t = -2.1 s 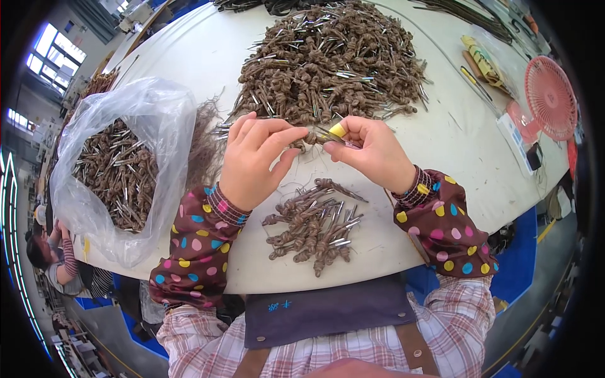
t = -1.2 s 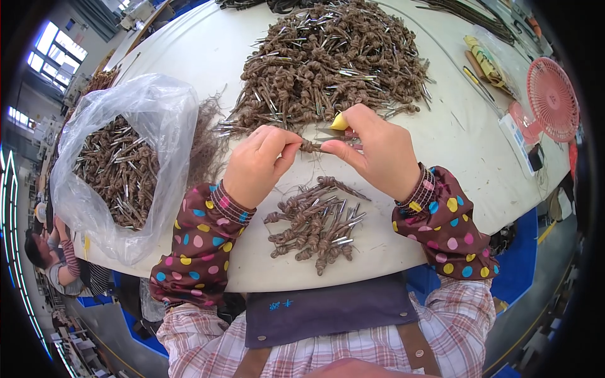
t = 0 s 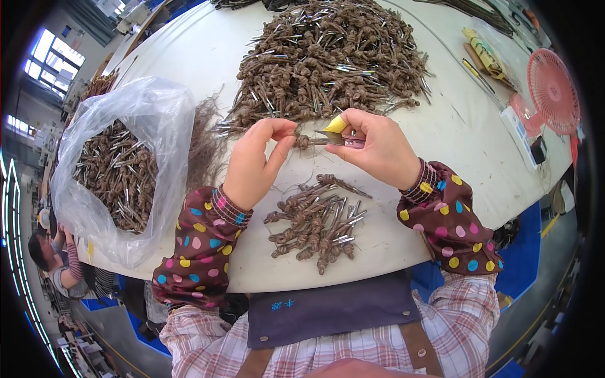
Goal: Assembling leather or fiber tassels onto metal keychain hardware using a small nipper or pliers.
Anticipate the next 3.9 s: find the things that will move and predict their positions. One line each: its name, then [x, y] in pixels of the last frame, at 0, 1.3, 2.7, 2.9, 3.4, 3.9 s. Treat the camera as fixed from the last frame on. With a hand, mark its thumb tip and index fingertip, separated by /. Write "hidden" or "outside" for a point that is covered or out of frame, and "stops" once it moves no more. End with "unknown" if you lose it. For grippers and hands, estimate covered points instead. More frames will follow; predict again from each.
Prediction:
small metal thread snips: [338, 138] [344, 135] [339, 151] [341, 138] [336, 156] [339, 154]
left hand: [291, 140]/[289, 128] [301, 147]/[302, 149] [305, 150]/[305, 152] stops
right hand: [332, 150]/[337, 133] [328, 150]/[338, 117] [324, 157]/[338, 145] [327, 144]/[340, 137] [319, 165]/[338, 154] [322, 164]/[339, 153]

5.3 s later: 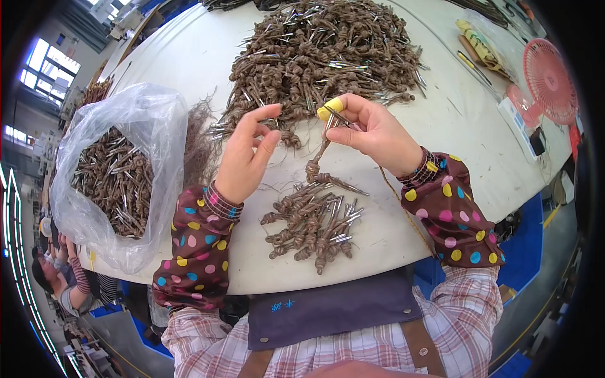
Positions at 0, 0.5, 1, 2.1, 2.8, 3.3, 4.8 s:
small metal thread snips: [342, 119] [342, 125] [337, 134] [336, 157] [334, 133] [351, 170] [297, 153]
brown knotted cord with metal tips: [321, 151] [323, 156] [318, 160] [301, 147] [308, 157] [328, 179] hidden
left hand: [270, 130]/[269, 112] [301, 168]/[314, 162] [308, 169]/[310, 170] [300, 159]/[296, 155] [302, 164]/[298, 160] [293, 178]/[289, 158] [267, 163]/[273, 158]
right hand: [327, 133]/[322, 117] [330, 139]/[319, 119] [324, 150]/[310, 127] [313, 166]/[333, 152] [319, 152]/[326, 128] [342, 186]/[349, 170] [302, 151]/[303, 140]

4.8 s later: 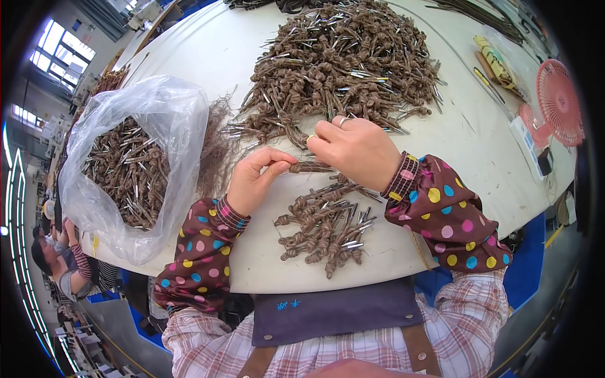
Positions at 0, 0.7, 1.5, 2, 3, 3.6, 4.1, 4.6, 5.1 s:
small metal thread snips: [317, 158] [368, 128] [337, 129] [364, 122] [354, 145] [327, 147] [345, 147] [350, 141] [346, 138]
brown knotted cord with metal tips: [310, 167] [323, 133] [313, 129] [327, 139] [336, 158] [319, 149] [320, 143] [327, 141] [321, 148]
brown knotted cord with metal tips: hidden [298, 154] [313, 167] stops
left hand: [285, 165]/[291, 161] [292, 124]/[302, 122] [286, 121]/[299, 117] [299, 132]/[309, 130] [305, 147]/[304, 142] [305, 148]/[302, 142] [294, 133]/[302, 136] [302, 148]/[307, 135] [302, 142]/[300, 138]
right hand: [321, 156]/[324, 146] [338, 146]/[358, 119] [321, 139]/[332, 130] [352, 132]/[361, 117] [336, 157]/[335, 148] [329, 155]/[348, 145] [331, 158]/[339, 135] [337, 148]/[341, 146] [334, 144]/[346, 131]

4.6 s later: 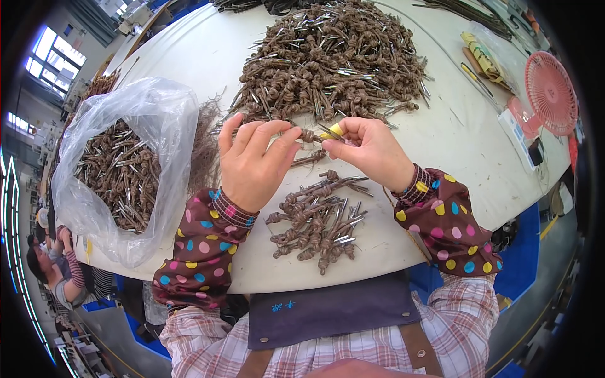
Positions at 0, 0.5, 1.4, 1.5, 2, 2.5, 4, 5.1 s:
small metal thread snips: [338, 137] [335, 134] [325, 144] [323, 143] [337, 144] [334, 153] [344, 152] [327, 167]
brown knotted cord with metal tips: [316, 138] [311, 144] [307, 150] [307, 149] [309, 146] [310, 155] [320, 165] [305, 157]
left hand: [292, 145]/[296, 132] [292, 140]/[290, 135] [298, 146]/[295, 144] [298, 145]/[295, 143] [285, 139]/[283, 133] [302, 165]/[302, 145] [310, 171]/[313, 175] [304, 163]/[302, 160]
right hand: [327, 145]/[330, 142] [323, 140]/[335, 127] [318, 151]/[332, 134] [317, 152]/[331, 135] [324, 154]/[328, 143] [332, 161]/[341, 151] [324, 161]/[324, 127] [315, 179]/[330, 164]

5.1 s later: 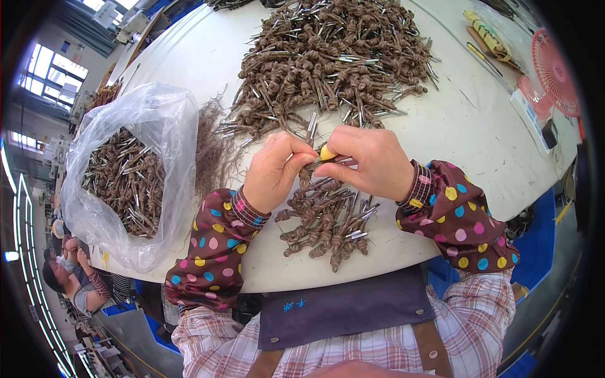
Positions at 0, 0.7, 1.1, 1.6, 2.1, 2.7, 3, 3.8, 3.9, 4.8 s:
small metal thread snips: [333, 160] [336, 129] [350, 122] [353, 122] [358, 116] [359, 116] [343, 141] [337, 154] [335, 154] [353, 129]
brown knotted cord with metal tips: [309, 151] [313, 156] [323, 149] [329, 147] [331, 146] [324, 148] [315, 137] [320, 143] [322, 142] [317, 142]
left hand: [308, 157]/[306, 154] [314, 166]/[309, 161] [275, 127]/[274, 110] [310, 165]/[318, 149] [311, 161]/[311, 154] [308, 156]/[310, 154] [303, 149]/[302, 144] [308, 153]/[306, 149] [306, 151]/[305, 148] [305, 155]/[308, 136]
right hand: [321, 174]/[336, 157] [320, 148]/[320, 138] [335, 135]/[334, 127] [337, 134]/[335, 130] [340, 132]/[332, 126] [344, 126]/[346, 101] [333, 143]/[350, 128] [325, 160]/[346, 149] [326, 162]/[344, 148] [333, 141]/[346, 120]

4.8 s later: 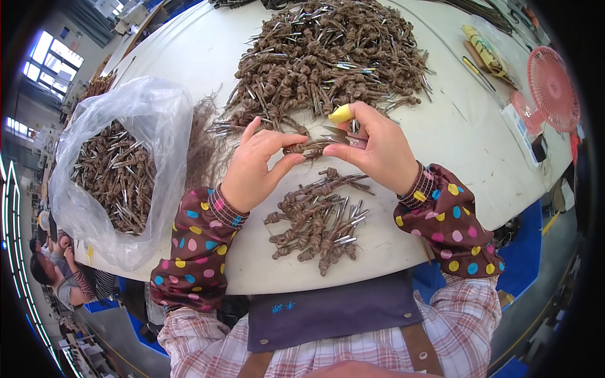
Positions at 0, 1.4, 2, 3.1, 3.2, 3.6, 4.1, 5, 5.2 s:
small metal thread snips: [346, 136] [319, 152] [320, 151] [329, 159] [319, 163] [339, 148] [332, 147] [367, 146] [346, 184]
brown knotted cord with metal tips: [310, 146] [304, 154] [303, 154] [312, 146] [308, 147] [310, 136] [302, 126] [336, 149] [330, 177]
right hand: [326, 147]/[339, 126] [325, 162]/[337, 151] [324, 158]/[338, 148] [329, 158]/[319, 127] [332, 157]/[318, 132] [338, 155]/[331, 124] [327, 154]/[326, 124] [354, 154]/[357, 143] [345, 190]/[345, 177]

